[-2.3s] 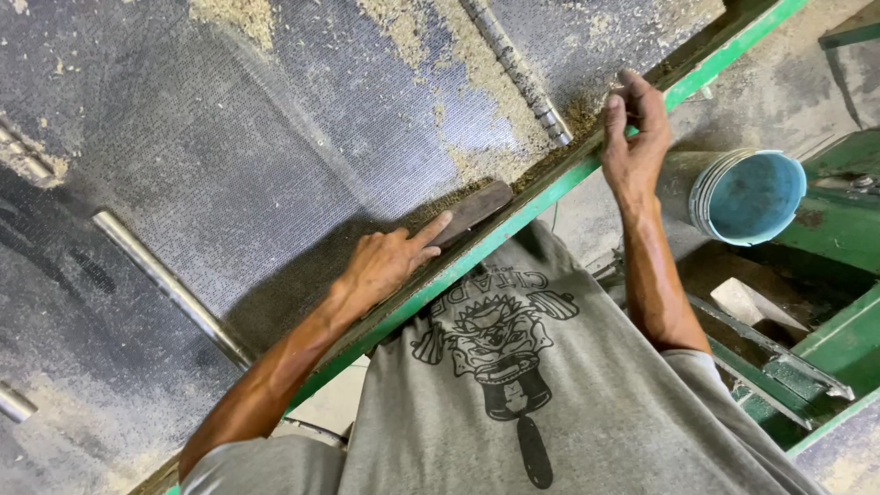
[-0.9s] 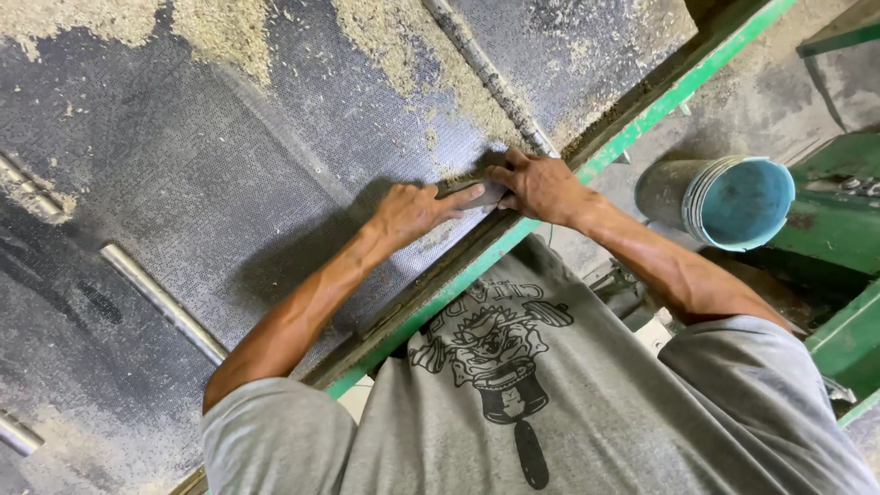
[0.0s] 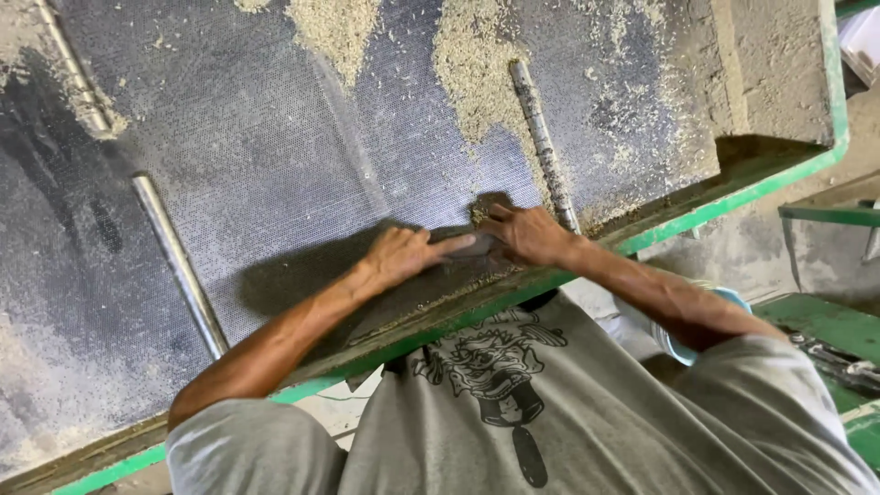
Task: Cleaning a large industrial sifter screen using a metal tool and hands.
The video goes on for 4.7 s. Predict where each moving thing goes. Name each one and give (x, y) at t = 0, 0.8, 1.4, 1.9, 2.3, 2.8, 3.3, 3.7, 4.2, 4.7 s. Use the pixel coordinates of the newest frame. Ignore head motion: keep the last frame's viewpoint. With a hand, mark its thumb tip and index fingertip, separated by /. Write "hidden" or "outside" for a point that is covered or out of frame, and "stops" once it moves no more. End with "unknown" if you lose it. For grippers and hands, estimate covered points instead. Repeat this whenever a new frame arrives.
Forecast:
flat dark brown scrubbing brush: (451, 245) (409, 293) (437, 221) (432, 277) (454, 272) (410, 289) (396, 299) (380, 302) (428, 276) (439, 231)
left hand: (442, 255)/(473, 236) (389, 310)/(407, 279) (411, 227)/(450, 222) (424, 296)/(436, 260) (442, 283)/(460, 255) (394, 300)/(416, 267) (379, 317)/(400, 284) (375, 326)/(383, 285) (421, 299)/(431, 263) (433, 257)/(439, 218)
right hand: (491, 248)/(477, 224) (437, 302)/(429, 274) (478, 235)/(474, 213) (441, 262)/(446, 238) (470, 252)/(478, 248) (420, 273)/(421, 262) (405, 281)/(398, 267) (393, 277)/(385, 270) (436, 262)/(439, 246) (456, 208)/(459, 204)

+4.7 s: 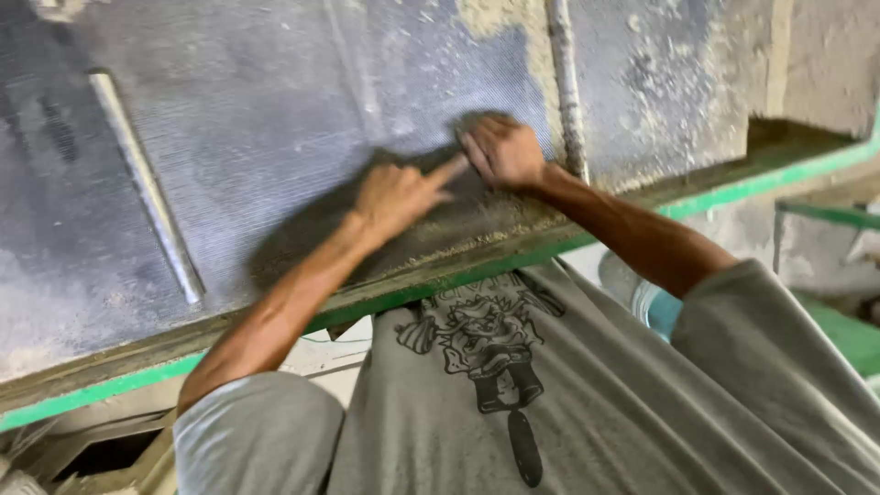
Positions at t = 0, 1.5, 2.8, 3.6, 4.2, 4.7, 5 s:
flat dark brown scrubbing brush: (448, 173) (449, 177) (451, 219) (393, 248) (437, 229) (389, 248) (458, 219)
left hand: (441, 200)/(453, 157) (453, 202)/(467, 163) (444, 233)/(455, 211) (386, 258)/(389, 252) (423, 237)/(424, 238) (374, 258)/(387, 241) (442, 218)/(456, 211)
right hand: (467, 150)/(470, 147) (469, 128)/(485, 150) (473, 214)/(459, 200) (394, 227)/(404, 212) (446, 213)/(450, 200) (381, 216)/(391, 195) (465, 192)/(471, 187)

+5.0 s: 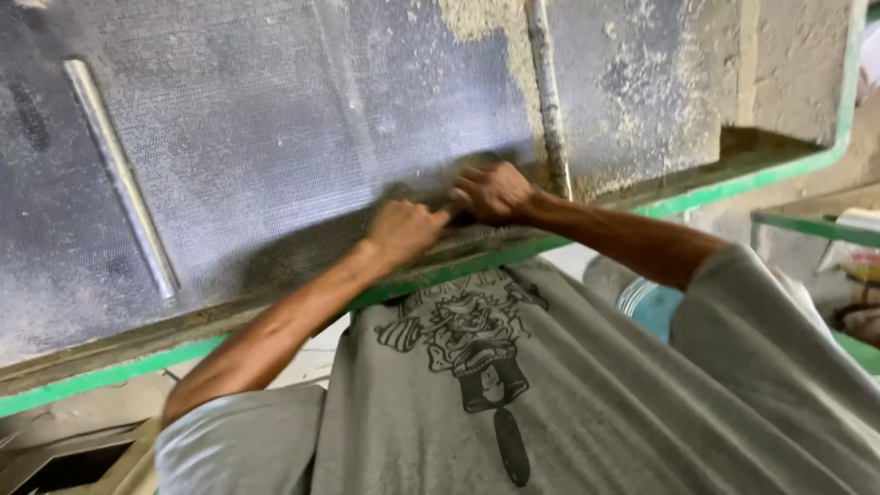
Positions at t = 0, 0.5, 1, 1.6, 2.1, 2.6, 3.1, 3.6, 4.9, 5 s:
flat dark brown scrubbing brush: (448, 214) (434, 207) (436, 183) (345, 243) (353, 244) (450, 120) (462, 150) (468, 169) (431, 208) (443, 208)
left hand: (433, 214)/(447, 206) (441, 227)/(458, 186) (448, 206)/(460, 166) (350, 266)/(356, 229) (364, 259)/(370, 214) (450, 154)/(461, 108) (449, 179)/(460, 135) (460, 195)/(475, 151) (420, 234)/(434, 191) (431, 231)/(447, 186)
right hand: (457, 187)/(463, 183) (447, 177)/(453, 166) (445, 169)/(448, 144) (335, 202)/(341, 189) (346, 213)/(357, 204) (446, 91)/(465, 95) (486, 109)/(498, 118) (496, 129)/(505, 141) (442, 188)/(441, 179) (454, 182)/(462, 177)

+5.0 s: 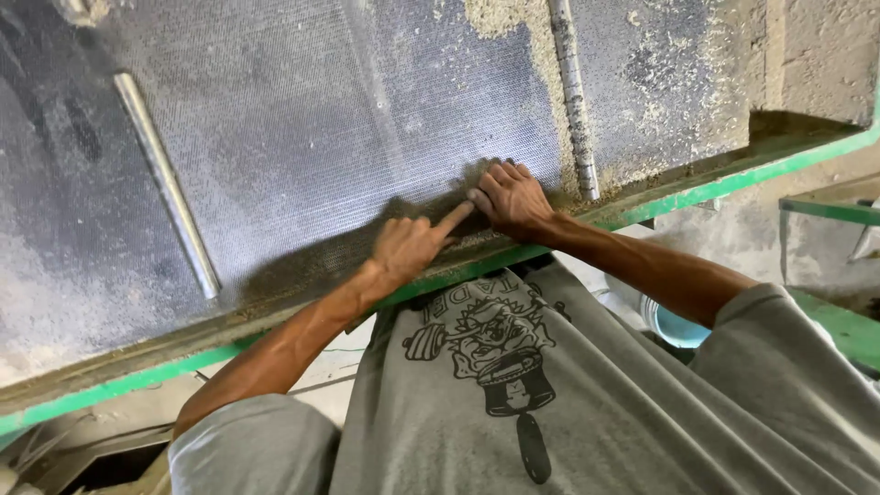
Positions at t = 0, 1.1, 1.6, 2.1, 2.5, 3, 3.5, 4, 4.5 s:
flat dark brown scrubbing brush: (459, 221) (479, 193) (471, 53) (486, 167) (479, 71) (486, 157) (479, 111) (455, 155) (437, 101)
left hand: (447, 243)/(463, 200) (469, 211)/(483, 176) (471, 85)/(476, 27) (475, 181)/(493, 143) (478, 100)/(483, 41) (495, 192)/(485, 134) (465, 133)/(482, 85) (461, 178)/(455, 131) (438, 127)/(435, 73)
right hand: (470, 195)/(478, 190) (496, 155)/(514, 171) (490, 9)/(496, 15) (506, 124)/(516, 138) (496, 22)/(503, 31) (501, 112)/(512, 127) (499, 60)/(505, 68) (466, 114)/(472, 112) (455, 52)/(456, 60)

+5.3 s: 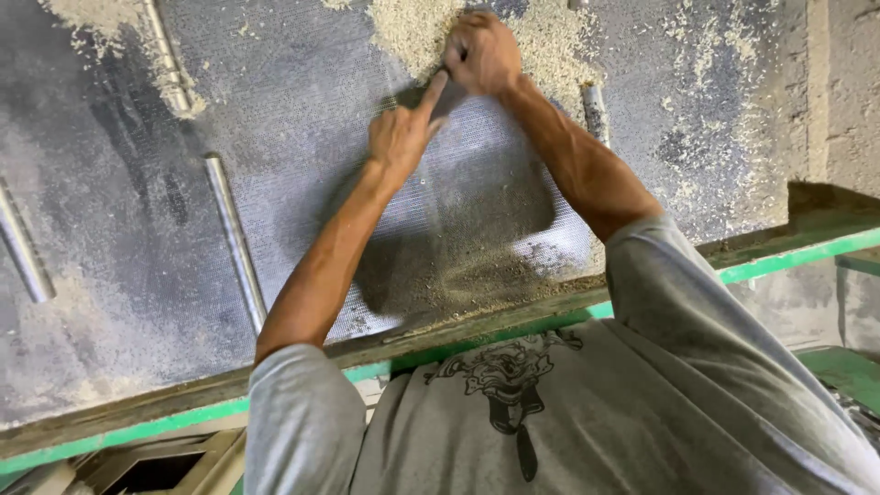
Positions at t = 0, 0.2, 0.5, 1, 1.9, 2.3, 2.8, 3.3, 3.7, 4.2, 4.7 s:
flat dark brown scrubbing brush: (441, 96) (438, 167) (427, 291) (416, 117) (413, 117) (424, 134) (416, 117) (424, 97) (411, 126) (425, 120) (448, 202)
left hand: (445, 132)/(439, 80) (439, 191)/(431, 147) (426, 315)/(425, 268) (420, 149)/(412, 100) (423, 146)/(407, 100) (424, 171)/(409, 123) (408, 150)/(402, 101) (403, 145)/(404, 100) (404, 154)/(402, 113) (410, 174)/(406, 131) (421, 233)/(439, 193)
right hand: (461, 49)/(460, 59) (446, 118)/(450, 125) (436, 246)/(448, 254) (434, 65)/(436, 76) (419, 57)/(418, 62) (536, 20)/(531, 20) (436, 125)/(439, 74) (438, 110)/(446, 59) (441, 123)/(439, 72) (455, 128)/(444, 79) (493, 213)/(482, 170)

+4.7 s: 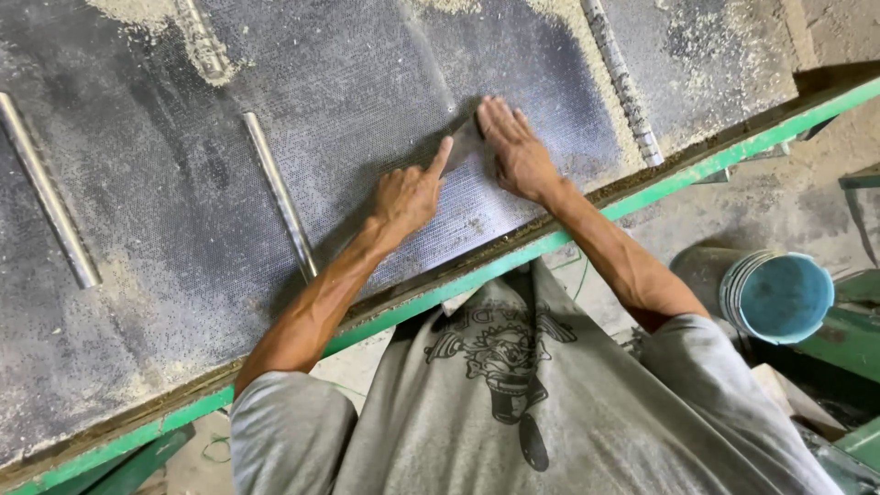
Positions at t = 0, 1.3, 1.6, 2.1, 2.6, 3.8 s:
flat dark brown scrubbing brush: (457, 146) (485, 207) (459, 261) (537, 163) (485, 244) (477, 216)
left hand: (435, 183)/(445, 137) (448, 234)/(476, 201) (408, 277)/(448, 258) (502, 197)/(521, 166) (456, 264)/(486, 238) (438, 231)/(459, 227)
right hand: (504, 150)/(484, 103) (528, 217)/(519, 188) (522, 228)/(513, 205) (583, 178)/(582, 148) (506, 249)/(500, 226) (542, 199)/(504, 186)

